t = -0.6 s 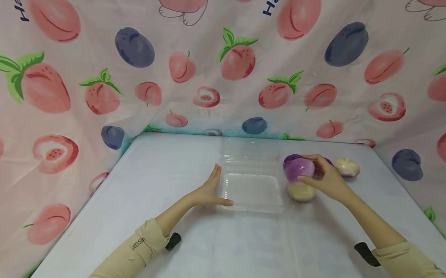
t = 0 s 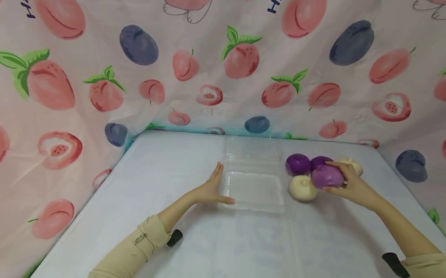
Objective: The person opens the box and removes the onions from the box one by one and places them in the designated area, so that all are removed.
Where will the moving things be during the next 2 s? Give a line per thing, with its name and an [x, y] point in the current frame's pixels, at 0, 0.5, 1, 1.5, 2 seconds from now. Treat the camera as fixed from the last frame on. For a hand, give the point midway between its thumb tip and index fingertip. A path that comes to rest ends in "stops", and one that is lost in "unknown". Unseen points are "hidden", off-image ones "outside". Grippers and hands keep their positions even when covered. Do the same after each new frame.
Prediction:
light purple onion: [327, 178] [334, 182] [333, 187] stops
right hand: [326, 176] [336, 181] [336, 187] stops

